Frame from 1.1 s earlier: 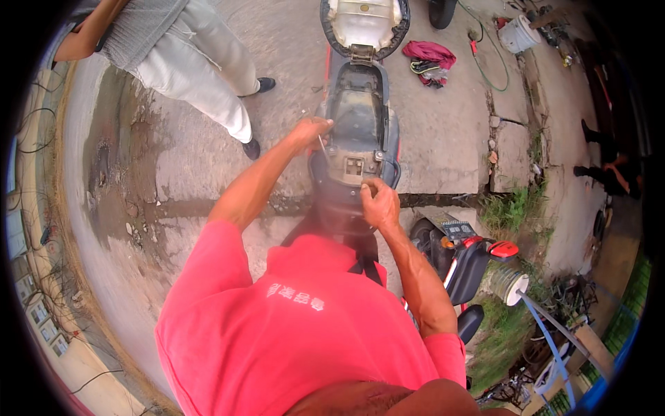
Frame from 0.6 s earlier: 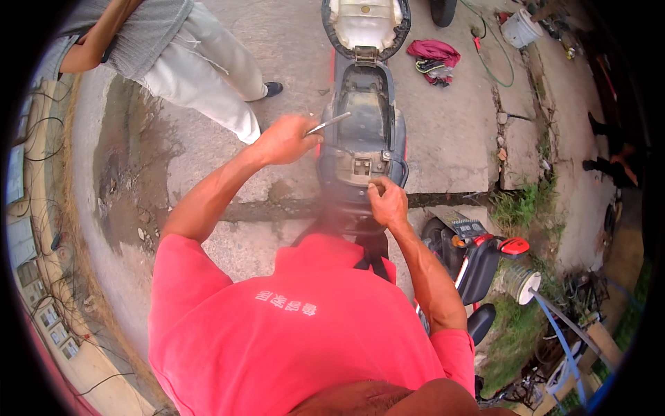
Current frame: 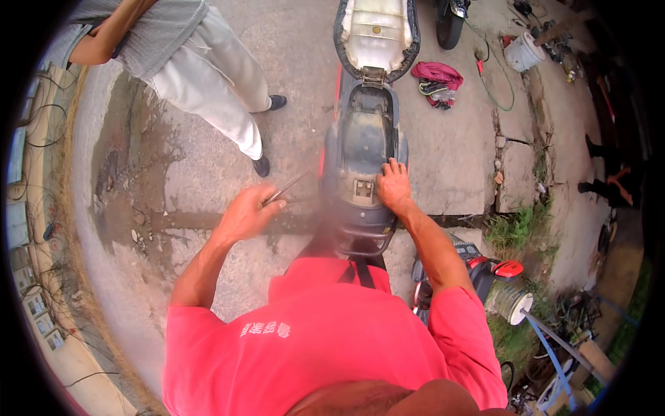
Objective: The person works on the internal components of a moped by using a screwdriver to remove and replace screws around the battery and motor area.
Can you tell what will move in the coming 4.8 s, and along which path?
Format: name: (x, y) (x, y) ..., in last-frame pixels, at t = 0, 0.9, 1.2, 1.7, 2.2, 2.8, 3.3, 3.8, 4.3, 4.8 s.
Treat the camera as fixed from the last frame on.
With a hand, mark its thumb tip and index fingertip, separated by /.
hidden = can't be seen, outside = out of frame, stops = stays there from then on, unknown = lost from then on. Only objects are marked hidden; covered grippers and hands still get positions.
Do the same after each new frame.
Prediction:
metal T-handle screwdriver: (285, 189) (267, 212) (270, 213) (271, 210) (288, 199) (277, 200) (278, 192) (353, 171) (356, 185) (350, 183)
left hand: (282, 205)/(279, 202) (274, 217)/(270, 218) (269, 221)/(267, 222) (268, 219)/(265, 220) (293, 204)/(292, 199) (289, 203)/(286, 201) (289, 192)/(287, 194) (349, 177)/(349, 171) (370, 208)/(361, 202) (368, 210)/(351, 211)
right hand: (381, 183)/(381, 180) (367, 173)/(371, 166) (347, 188)/(352, 182) (347, 184)/(349, 180) (349, 190)/(351, 185) (348, 186)/(351, 181) (372, 171)/(375, 166) (407, 259)/(406, 257) (451, 272)/(445, 266) (521, 300)/(520, 281)

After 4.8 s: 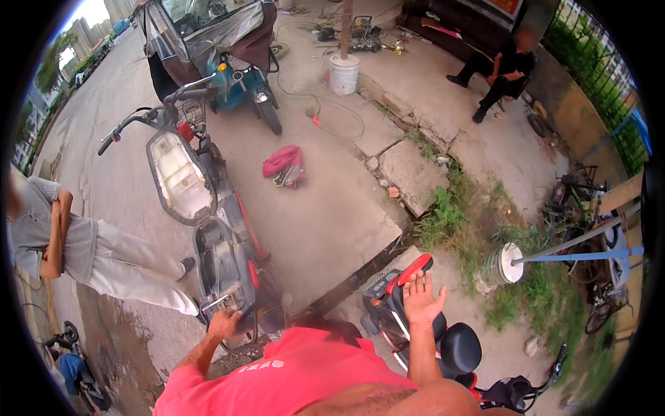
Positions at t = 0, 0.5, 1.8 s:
left hand: (240, 314)/(235, 320) (255, 290)/(252, 293) (267, 199)/(268, 196)
right hand: (446, 284)/(428, 271) (475, 236)/(459, 220) (479, 59)/(462, 48)

